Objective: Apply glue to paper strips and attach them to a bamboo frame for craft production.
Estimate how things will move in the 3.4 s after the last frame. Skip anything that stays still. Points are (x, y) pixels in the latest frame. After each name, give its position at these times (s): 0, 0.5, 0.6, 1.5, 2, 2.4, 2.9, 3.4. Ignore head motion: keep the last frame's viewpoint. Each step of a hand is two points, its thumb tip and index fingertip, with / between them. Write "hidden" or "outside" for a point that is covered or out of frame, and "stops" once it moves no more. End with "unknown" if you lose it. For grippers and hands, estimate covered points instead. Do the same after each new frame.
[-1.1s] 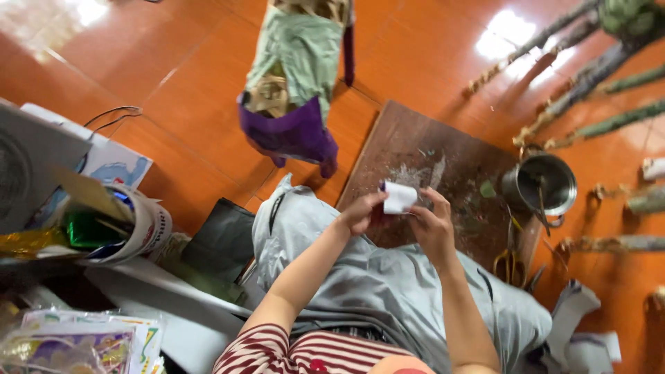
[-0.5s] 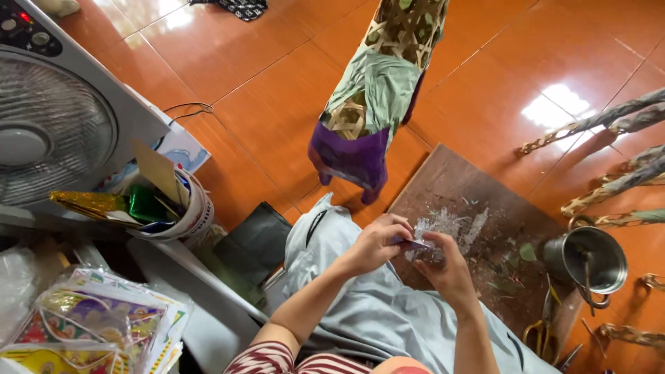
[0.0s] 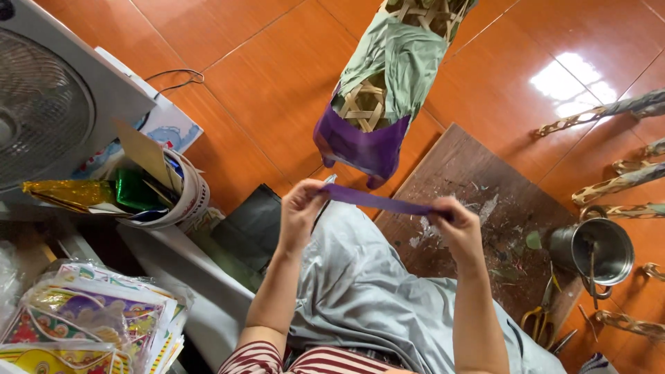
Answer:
purple paper strip: (378, 202) (345, 123) (350, 112) (366, 115) (363, 115) (358, 116) (359, 121) (357, 112)
left hand: (329, 193)/(330, 188) (267, 92)/(275, 105) (271, 72)/(281, 86) (320, 67)/(318, 85) (331, 69)/(337, 79) (326, 73)/(341, 73) (324, 80)/(338, 83) (309, 89)/(329, 74)
right hand: (428, 216)/(427, 210) (408, 150)/(403, 151) (409, 139)/(402, 141) (407, 127)/(401, 121) (401, 125)/(398, 135) (401, 122)/(417, 97) (404, 124)/(419, 101) (394, 134)/(414, 103)

